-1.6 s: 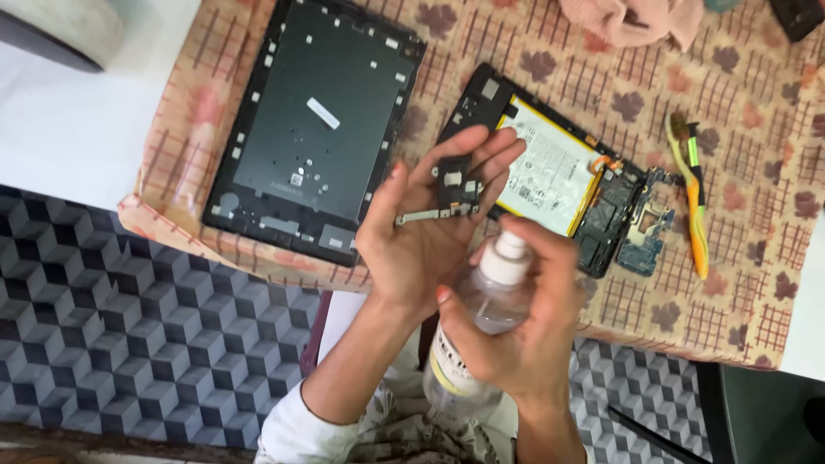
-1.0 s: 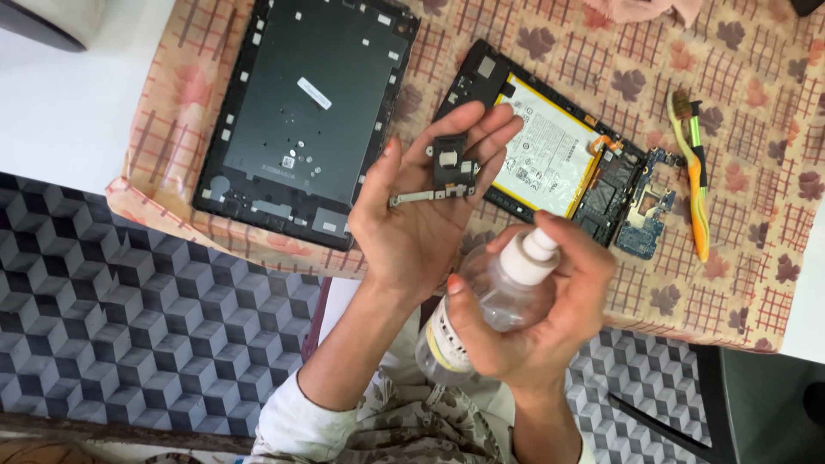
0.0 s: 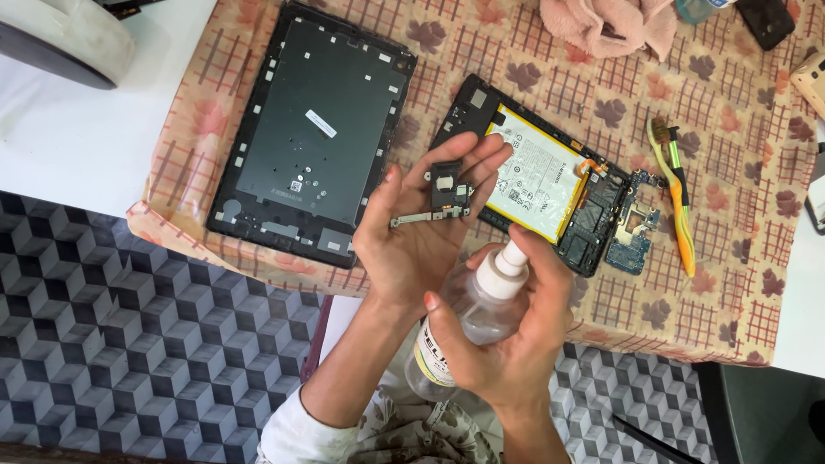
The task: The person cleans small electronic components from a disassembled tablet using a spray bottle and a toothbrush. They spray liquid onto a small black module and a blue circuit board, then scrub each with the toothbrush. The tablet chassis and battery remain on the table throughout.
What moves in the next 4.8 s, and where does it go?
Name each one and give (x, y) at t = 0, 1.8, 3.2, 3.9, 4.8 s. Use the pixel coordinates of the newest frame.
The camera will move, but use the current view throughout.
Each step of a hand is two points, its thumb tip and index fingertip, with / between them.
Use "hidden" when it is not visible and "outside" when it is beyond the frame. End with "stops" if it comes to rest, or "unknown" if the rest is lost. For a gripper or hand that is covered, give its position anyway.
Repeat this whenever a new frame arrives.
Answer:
clear spray bottle: (464, 325) (800, 210) (716, 220) stops
yellow toothbrush: (677, 193) (677, 193) (578, 262) (501, 266) (472, 263)
left hand: (389, 165)/(472, 135) (374, 171)/(451, 144) (380, 177)/(447, 154) (409, 180)/(450, 175) (416, 179)/(481, 156)
right hand: (438, 297)/(519, 231) outside (589, 286)/(595, 264) (498, 279)/(499, 249) (486, 270)/(484, 240)

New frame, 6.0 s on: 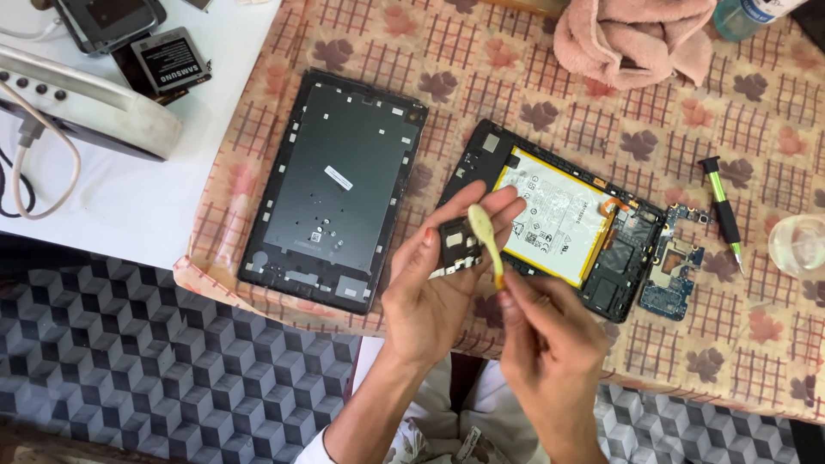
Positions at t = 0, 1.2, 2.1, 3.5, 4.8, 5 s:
small black speaker module: (458, 246) (482, 260) (478, 259) (491, 273) (501, 279) (495, 281)
yellow toothbrush: (499, 277) (488, 298) (611, 279) (468, 420) (464, 407) (456, 408)
left hand: (425, 226)/(478, 185) (404, 275)/(503, 202) (372, 251)/(504, 202) (391, 307)/(529, 231) (421, 307)/(539, 246) (412, 302)/(535, 244)
right hand: (501, 303)/(498, 274) (499, 322)/(497, 289) (560, 300)/(573, 282) (434, 378)/(480, 390) (432, 378)/(473, 378) (427, 372)/(468, 379)

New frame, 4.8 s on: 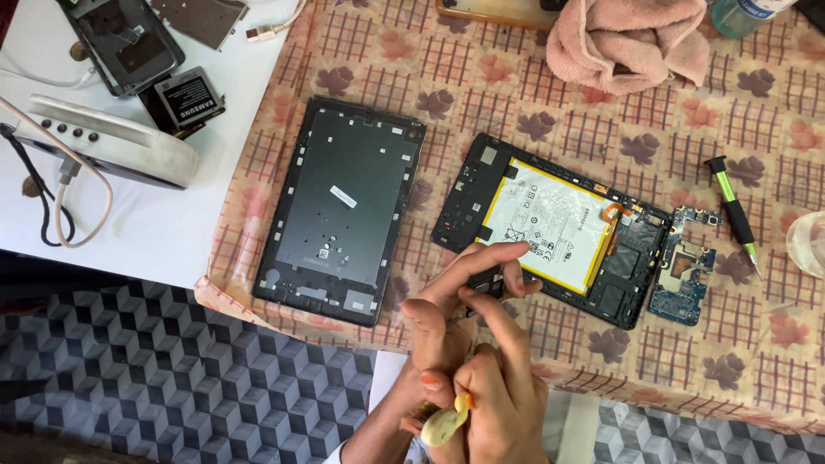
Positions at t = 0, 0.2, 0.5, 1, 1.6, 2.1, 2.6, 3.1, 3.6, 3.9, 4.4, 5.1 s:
small black speaker module: (483, 282) (479, 284) (477, 285) (471, 274) (468, 270) (468, 275) (462, 273) (468, 275) (467, 272) stops
yellow toothbrush: (456, 410) (450, 411) (466, 423) (493, 332) (476, 316) (472, 323) (480, 294) (471, 329) (482, 294) (486, 293) (533, 306) (492, 295)
left hand: (401, 310)/(524, 250) (395, 306)/(521, 249) (389, 301)/(516, 248) (409, 285)/(488, 256) (379, 280)/(493, 215) (371, 272)/(494, 220) (380, 285)/(496, 218) (388, 281)/(498, 224) (436, 273)/(498, 228) (436, 262)/(490, 224) (430, 249)/(474, 211) (434, 250)/(487, 216)
right hand: (422, 380)/(468, 382) (419, 375)/(463, 384) (436, 378)/(469, 383) (496, 339)/(497, 290) (486, 340)/(486, 292) (483, 340)/(479, 292) (485, 327)/(479, 283) (481, 332)/(470, 288) (485, 329)/(480, 284) (489, 321)/(486, 273) (537, 320)/(528, 293) (494, 313)/(497, 283)

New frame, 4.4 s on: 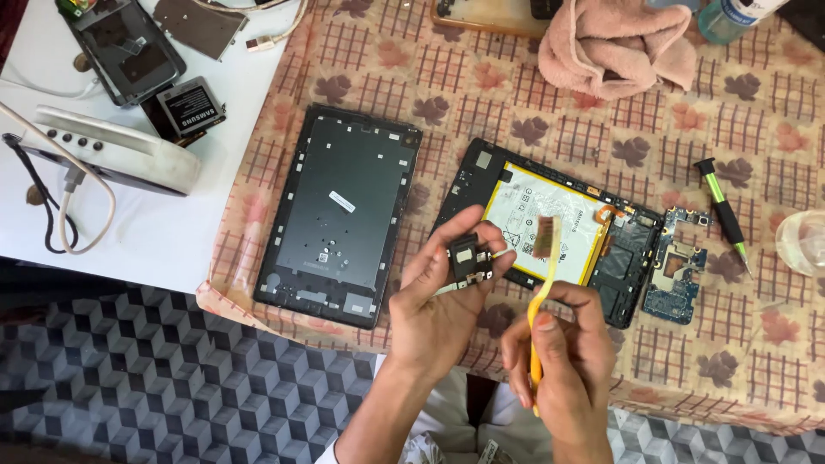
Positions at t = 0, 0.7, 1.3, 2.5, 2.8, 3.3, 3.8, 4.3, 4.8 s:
yellow toothbrush: (538, 304) (497, 292) (508, 307) (485, 310) (488, 313) (473, 331) (476, 326) (508, 297) (504, 305)
left hand: (437, 245)/(480, 210) (441, 246)/(492, 215) (433, 258)/(487, 230) (432, 253)/(480, 226) (426, 247)/(472, 220) (419, 246)/(463, 220) (422, 248)/(464, 222) (446, 245)/(484, 211) (450, 239)/(482, 204)
right hand: (542, 317)/(533, 291) (500, 310)/(502, 280) (510, 321)/(520, 294) (497, 327)/(496, 300) (495, 332)/(496, 303) (491, 342)/(489, 312) (491, 338)/(489, 310) (513, 324)/(517, 295) (515, 328)/(514, 297)

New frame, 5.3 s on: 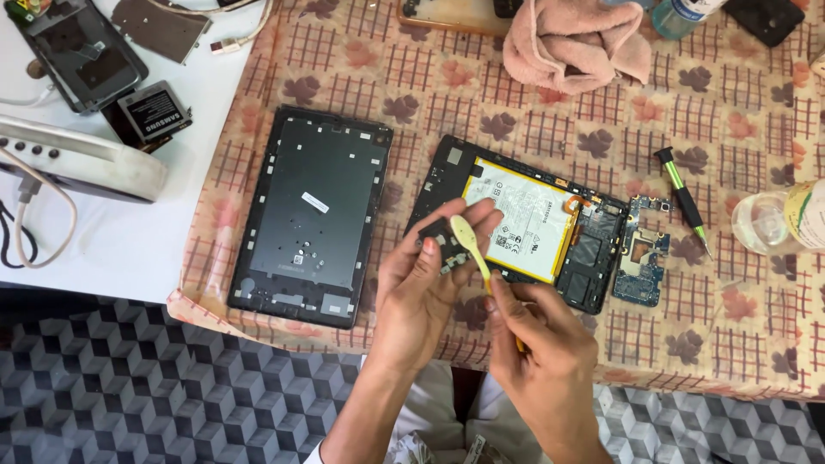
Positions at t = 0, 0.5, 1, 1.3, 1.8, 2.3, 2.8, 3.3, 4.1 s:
small black speaker module: (445, 245) (438, 247) (441, 244) (436, 245) (431, 249) (428, 245) (421, 245) (415, 253) (418, 255)
yellow toothbrush: (489, 281) (491, 288) (490, 281) (480, 281) (478, 298) (488, 301) (460, 326) (463, 326) (457, 337)
left hand: (427, 237)/(454, 203) (424, 237)/(454, 203) (423, 235)/(452, 201) (418, 236)/(445, 204) (424, 239)/(451, 204) (409, 237)/(435, 203) (404, 241)/(428, 209) (408, 267)/(426, 210) (403, 327)/(428, 218)
right hand: (497, 318)/(495, 286) (499, 319)/(491, 286) (495, 316)/(488, 283) (498, 321)/(488, 289) (496, 323)/(487, 290) (492, 329)/(489, 294) (478, 343)/(472, 312) (482, 342)/(474, 310) (480, 350)/(469, 316)

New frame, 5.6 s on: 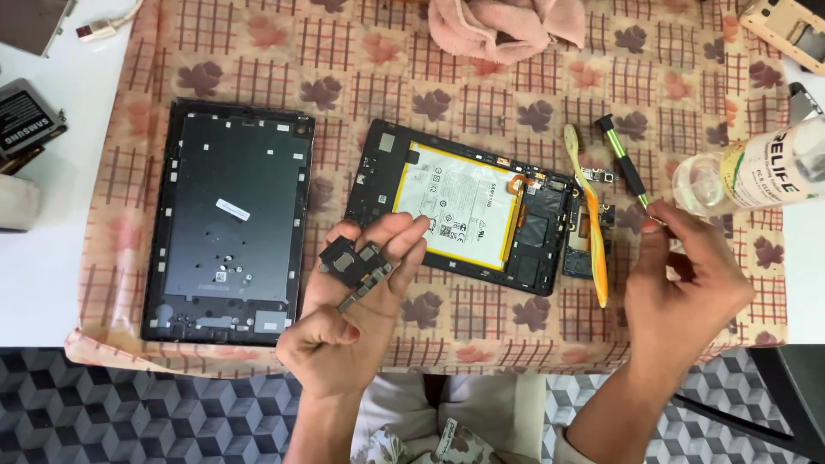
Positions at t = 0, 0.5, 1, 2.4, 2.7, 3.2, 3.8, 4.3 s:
small black speaker module: (355, 266) (355, 275) (375, 272) (379, 280) stops
green and black screwdriver: (625, 164) (618, 164) (567, 348) (458, 348) stops
left hand: (341, 335)/(360, 227) (340, 343)/(360, 234) (348, 338)/(393, 236) (358, 339)/(402, 246) (358, 338)/(402, 245) (360, 338)/(399, 248) stops
right hand: (645, 222)/(653, 199) (647, 215)/(662, 179) (530, 315)/(538, 300) (410, 302)/(442, 313) stops

